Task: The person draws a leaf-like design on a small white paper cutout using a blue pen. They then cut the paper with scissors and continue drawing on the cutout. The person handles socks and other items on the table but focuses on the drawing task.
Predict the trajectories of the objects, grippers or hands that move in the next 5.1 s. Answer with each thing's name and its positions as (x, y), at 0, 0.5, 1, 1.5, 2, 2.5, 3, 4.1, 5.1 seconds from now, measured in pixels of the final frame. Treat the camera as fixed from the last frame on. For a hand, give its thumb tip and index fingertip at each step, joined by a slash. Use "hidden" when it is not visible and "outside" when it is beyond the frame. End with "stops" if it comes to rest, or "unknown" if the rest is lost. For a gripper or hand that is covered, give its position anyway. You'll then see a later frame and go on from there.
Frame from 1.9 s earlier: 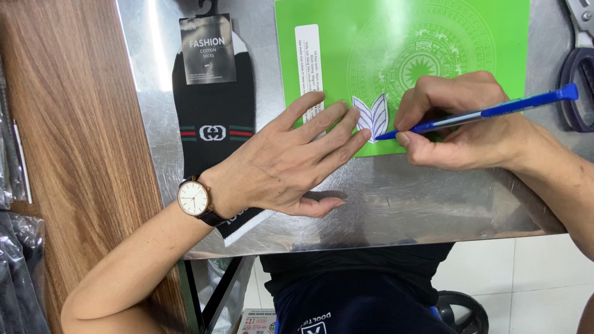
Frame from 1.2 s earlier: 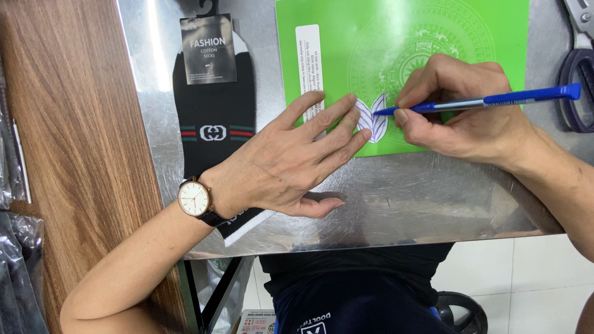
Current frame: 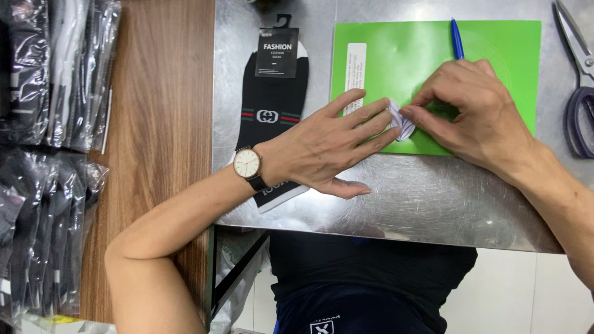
paper cutout with leaf drawing: (400, 122) (417, 80) (386, 76) (304, 42) (292, 31) (291, 31) (293, 28) hidden outside
black Gucci socks: (268, 117) (268, 117) (268, 117) (271, 111) (274, 108) (275, 104) (278, 103) outside outside
right hand: (408, 114)/(422, 108) (432, 77)/(423, 52) (395, 72)/(397, 68) (310, 28)/(319, 27) (293, 17)/(304, 18) (294, 13)/(303, 16) (299, 10)/(305, 10) outside outside

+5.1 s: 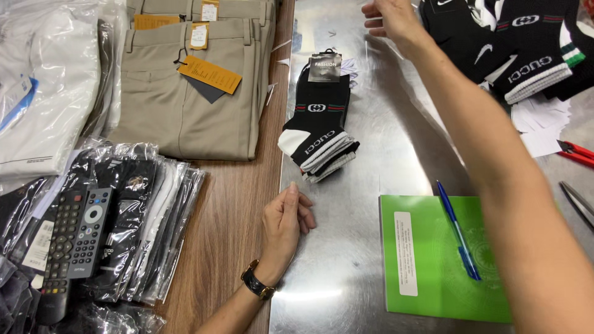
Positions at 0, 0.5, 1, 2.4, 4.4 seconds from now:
black Nike socks: (461, 37) (461, 37) (462, 46) (447, 168) (331, 297)
left hand: (293, 187)/(311, 208) (295, 190)/(313, 208) (292, 194)/(311, 212) (374, 268)/(330, 227) outside/(430, 268)
right hand: outside/(362, 3) (514, 45)/(530, 45) (488, 46)/(510, 42) (515, 256)/(491, 219) (542, 158)/(558, 158)

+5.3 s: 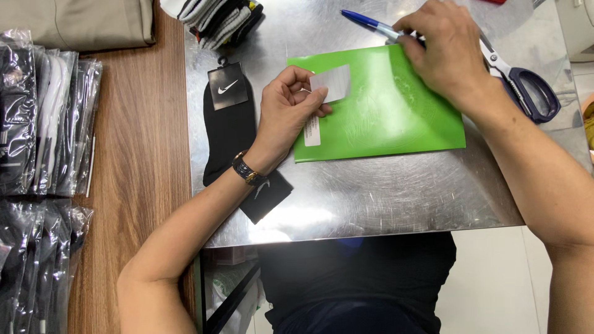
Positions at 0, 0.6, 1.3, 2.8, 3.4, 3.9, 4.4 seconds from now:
small white paper slip: (330, 83) (333, 91) (338, 91) (337, 104) (342, 103) (343, 106) (344, 112)
left hand: (323, 90)/(319, 85) (323, 93)/(324, 94) (333, 110)/(332, 83) (333, 102)/(336, 104) (332, 106)/(331, 108) (334, 109)/(334, 106) (338, 114)/(339, 106)
right hand: (404, 41)/(402, 33) (346, 101)/(349, 83) (348, 100)/(348, 88) (347, 101)/(342, 95) (352, 95)/(350, 94) (353, 98)/(351, 95) (360, 97)/(355, 94)

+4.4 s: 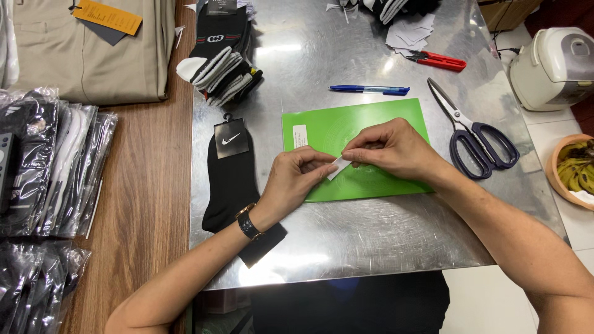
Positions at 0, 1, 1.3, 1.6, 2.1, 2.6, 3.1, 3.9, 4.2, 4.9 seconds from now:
small white paper slip: (339, 167) (327, 142) (315, 90) (294, 77) (298, 84) (299, 86) (297, 88) (313, 96) (310, 95) (316, 99)
large dark-handled scissors: (465, 125) (477, 126) (405, 117) (344, 139) (336, 145) (336, 143) (336, 142) (340, 138) (349, 131) (342, 140)
left hand: (333, 169)/(335, 162) (325, 148)/(326, 141) (307, 102)/(313, 91) (285, 86)/(292, 78) (291, 96)/(298, 90) (292, 97)/(299, 92) (291, 97)/(298, 92) (308, 106)/(313, 103) (305, 104)/(311, 96) (309, 105)/(315, 99)
right hand: (352, 154)/(347, 152) (485, 160)/(507, 112) (415, 146)/(386, 122) (343, 175)/(323, 138) (330, 176)/(321, 147) (325, 175)/(324, 147) (327, 173)/(326, 149) (331, 167)/(329, 147) (342, 161)/(333, 142) (334, 169)/(329, 150)

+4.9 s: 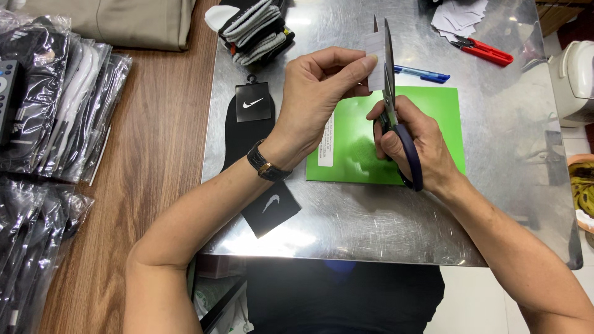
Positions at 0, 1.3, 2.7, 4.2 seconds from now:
small white paper slip: (375, 59) (371, 60) (360, 48) (371, 53)
large dark-handled scissors: (391, 111) (393, 111) (422, 101) (399, 118)
right hand: (385, 138)/(371, 122) (385, 137)/(378, 127) (418, 126)/(390, 107) (396, 144)/(372, 122)

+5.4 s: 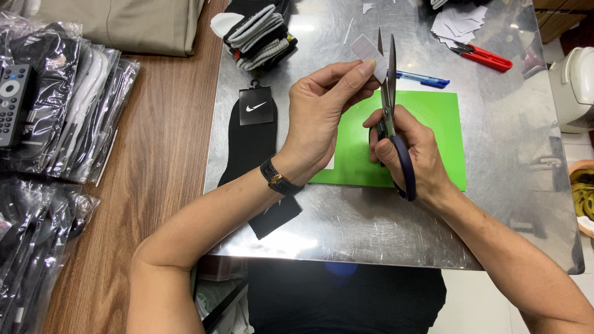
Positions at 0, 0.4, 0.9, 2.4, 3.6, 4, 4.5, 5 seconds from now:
small white paper slip: (370, 57) (369, 56) (368, 54) (360, 57) (365, 71) (383, 105) (381, 105) (361, 73)
large dark-handled scissors: (390, 119) (390, 118) (389, 117) (387, 120) (387, 118) (448, 95) (437, 100) (396, 116)
left hand: (362, 74)/(371, 67) (363, 74)/(372, 67) (361, 71)/(370, 67) (353, 60)/(360, 58) (359, 74)/(363, 73) (373, 113)/(377, 108) (380, 113)/(381, 100) (360, 81)/(364, 83)
right hand: (378, 144)/(369, 129) (379, 143)/(371, 130) (379, 142)/(370, 131) (375, 144)/(376, 135) (376, 141)/(376, 137) (403, 113)/(416, 88) (397, 109)/(414, 96) (397, 137)/(373, 126)

